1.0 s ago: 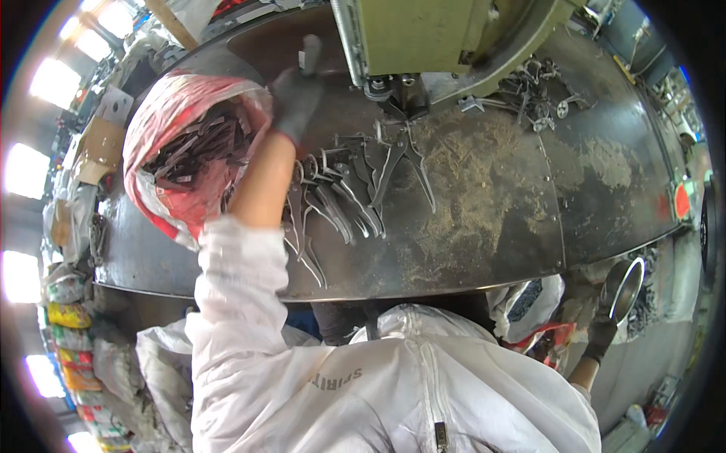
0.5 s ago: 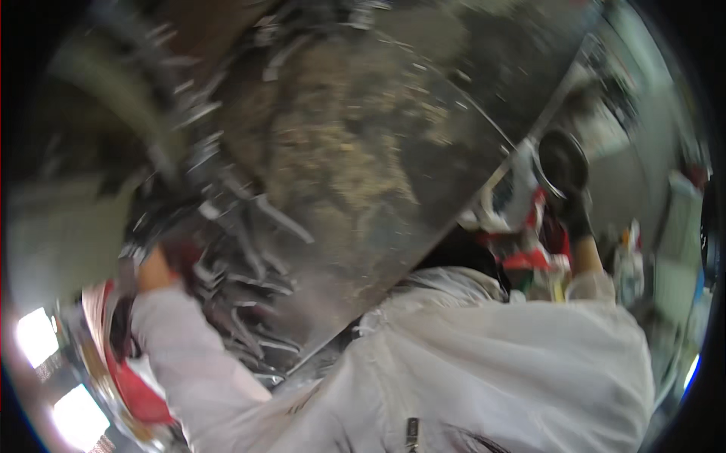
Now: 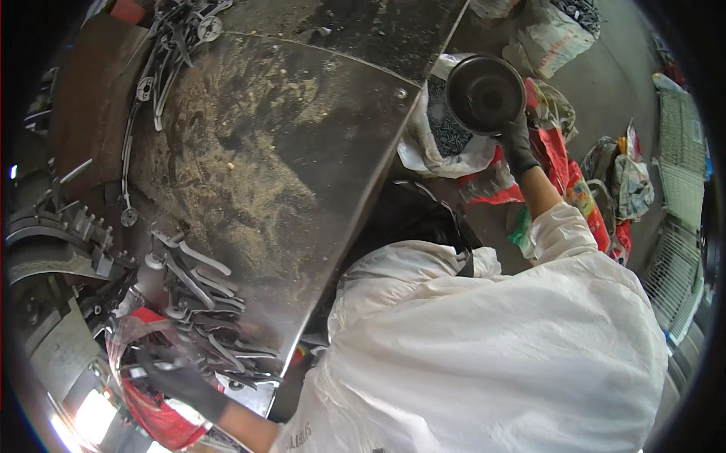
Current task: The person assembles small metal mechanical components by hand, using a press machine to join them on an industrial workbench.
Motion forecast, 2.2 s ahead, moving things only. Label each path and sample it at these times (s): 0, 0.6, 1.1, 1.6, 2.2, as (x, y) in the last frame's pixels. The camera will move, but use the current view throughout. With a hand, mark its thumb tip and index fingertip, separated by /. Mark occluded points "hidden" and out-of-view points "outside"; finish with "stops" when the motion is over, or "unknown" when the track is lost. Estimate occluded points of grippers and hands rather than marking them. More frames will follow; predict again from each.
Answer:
round metal bowl: (485, 94) (509, 86) (487, 109) (452, 102) hidden
metal plier handle piece: (145, 369) (410, 146) (431, 128) (428, 157) (275, 174)
left hand: (160, 341)/(152, 333) (434, 155)/(431, 155) (453, 151)/(451, 153) (443, 176)/(450, 151) (282, 170)/(269, 154)
right hand: (505, 118)/(510, 105) (483, 118)/(485, 89) (451, 141)/(459, 122) (465, 118)/(468, 104) (157, 7)/outside

